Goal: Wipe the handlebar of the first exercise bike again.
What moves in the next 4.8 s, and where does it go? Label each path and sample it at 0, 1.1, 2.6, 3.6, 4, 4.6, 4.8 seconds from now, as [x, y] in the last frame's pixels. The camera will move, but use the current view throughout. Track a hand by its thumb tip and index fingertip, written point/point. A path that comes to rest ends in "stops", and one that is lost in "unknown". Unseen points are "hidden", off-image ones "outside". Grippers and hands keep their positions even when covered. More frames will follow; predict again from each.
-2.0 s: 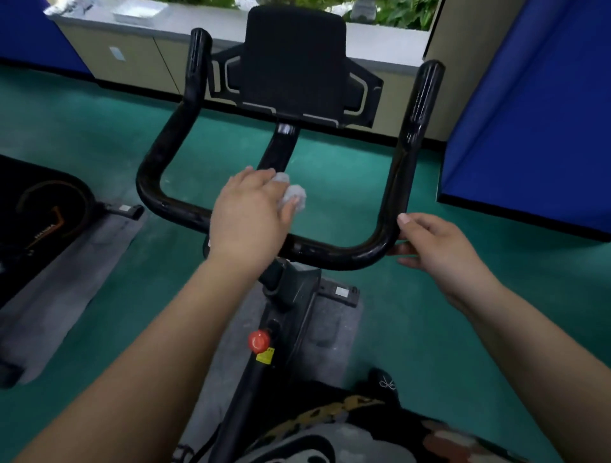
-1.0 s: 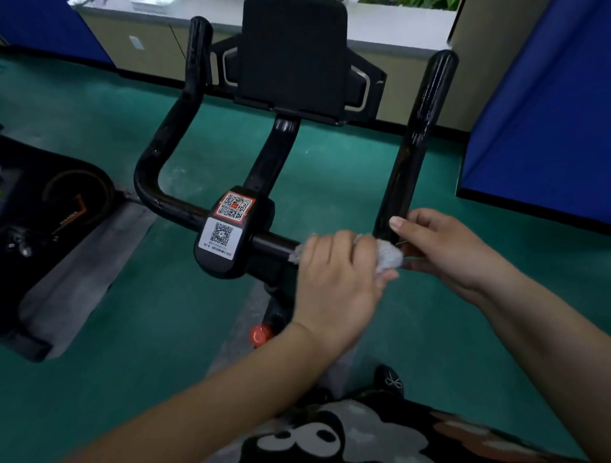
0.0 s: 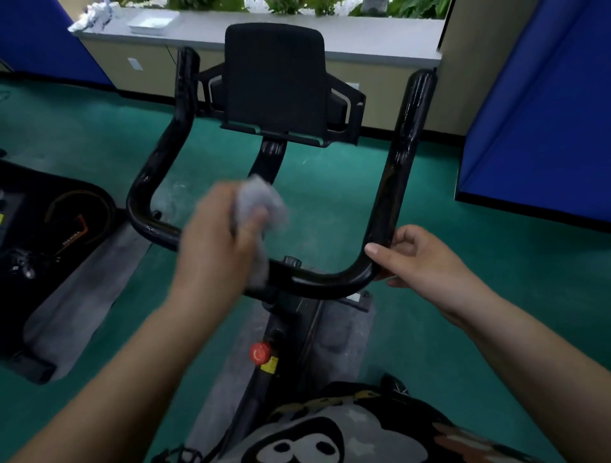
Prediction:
small gray towel: [258, 212] [280, 161] [357, 263] [375, 171] [381, 133] [394, 184] [389, 167]
left hand: [263, 201]/[269, 203] [273, 177]/[254, 140] [244, 233]/[234, 216] [247, 227]/[231, 213] stops
right hand: [363, 243]/[379, 246] [363, 244]/[382, 245] [269, 276]/[297, 263] [369, 185]/[375, 199] [377, 108]/[400, 119] [421, 156]/[395, 157] [425, 118]/[417, 117]

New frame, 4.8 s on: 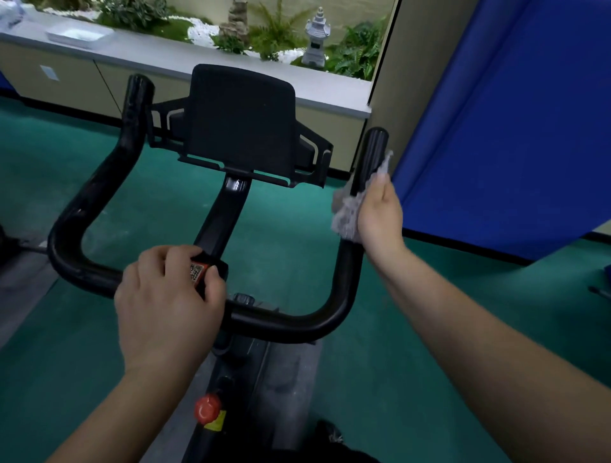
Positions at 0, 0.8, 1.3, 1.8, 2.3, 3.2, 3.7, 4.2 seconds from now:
small gray towel: [351, 210] [354, 161] [405, 261] [363, 246] [364, 208] [308, 290] [144, 285] [108, 264]
left hand: [209, 269]/[192, 257] [204, 268]/[189, 255] [205, 267]/[189, 256] [205, 272]/[190, 257] [207, 272]/[192, 258] [176, 261]/[186, 250] [186, 314]/[146, 239] [129, 296]/[142, 261]
right hand: [384, 170]/[374, 167] [395, 131]/[382, 132] [416, 210]/[426, 253] [353, 242]/[363, 231] [351, 220]/[351, 203] [328, 282]/[280, 271] [152, 234]/[142, 255] [169, 270]/[182, 241]

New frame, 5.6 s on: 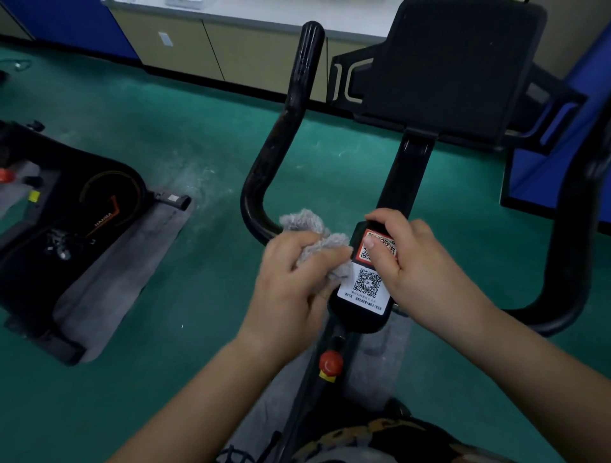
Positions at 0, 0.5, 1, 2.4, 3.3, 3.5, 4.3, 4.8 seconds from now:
small gray towel: [315, 239] [256, 186] [289, 134] [301, 32] [258, 146] [241, 185] [322, 245] [296, 113]
left hand: [325, 269]/[336, 246] [266, 196]/[268, 174] [289, 147]/[293, 118] [301, 24]/[300, 15] [260, 147]/[261, 134] [241, 184]/[238, 171] [315, 255]/[339, 226] [308, 104]/[302, 96]

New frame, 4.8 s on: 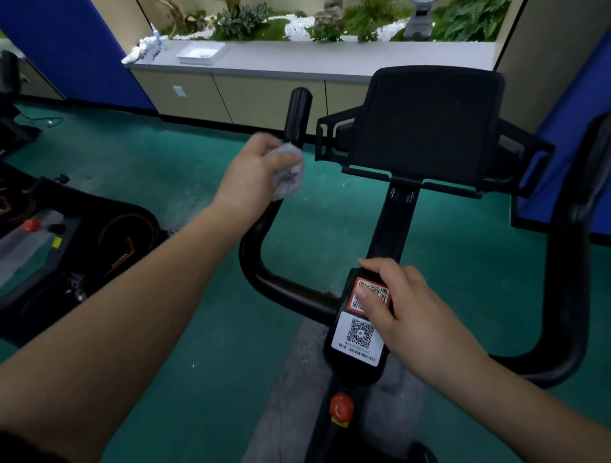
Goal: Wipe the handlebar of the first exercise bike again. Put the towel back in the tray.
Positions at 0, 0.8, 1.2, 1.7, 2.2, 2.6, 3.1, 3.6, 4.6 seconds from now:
small gray towel: [286, 170] [409, 208] [414, 215] [298, 294] [319, 295] [402, 315] outside outside [514, 107]
left hand: [298, 162]/[292, 155] [390, 215]/[413, 193] [416, 215]/[426, 189] [293, 326]/[304, 285] [316, 328]/[327, 294] [419, 319]/[405, 273] outside outside [521, 99]/[506, 96]
right hand: [359, 289]/[357, 261] [360, 297]/[361, 256] [357, 297]/[360, 257] [357, 299]/[357, 260] [358, 298]/[357, 261] [530, 363]/[504, 313] outside outside [564, 98]/[547, 101]

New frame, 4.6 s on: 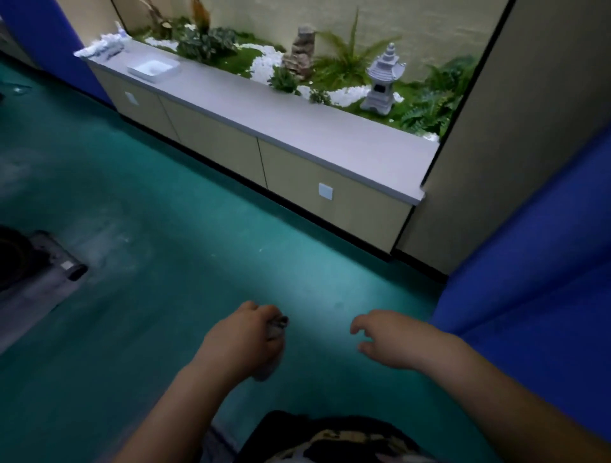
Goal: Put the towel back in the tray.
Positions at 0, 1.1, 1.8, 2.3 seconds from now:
small gray towel: [273, 339] [163, 126] [101, 82] [84, 53]
left hand: [283, 332]/[283, 310] [168, 120]/[163, 120] [105, 77]/[103, 77] [88, 48]/[87, 49]
right hand: [353, 342]/[347, 327] [213, 109]/[214, 110] [138, 64]/[140, 67] [118, 39]/[119, 42]

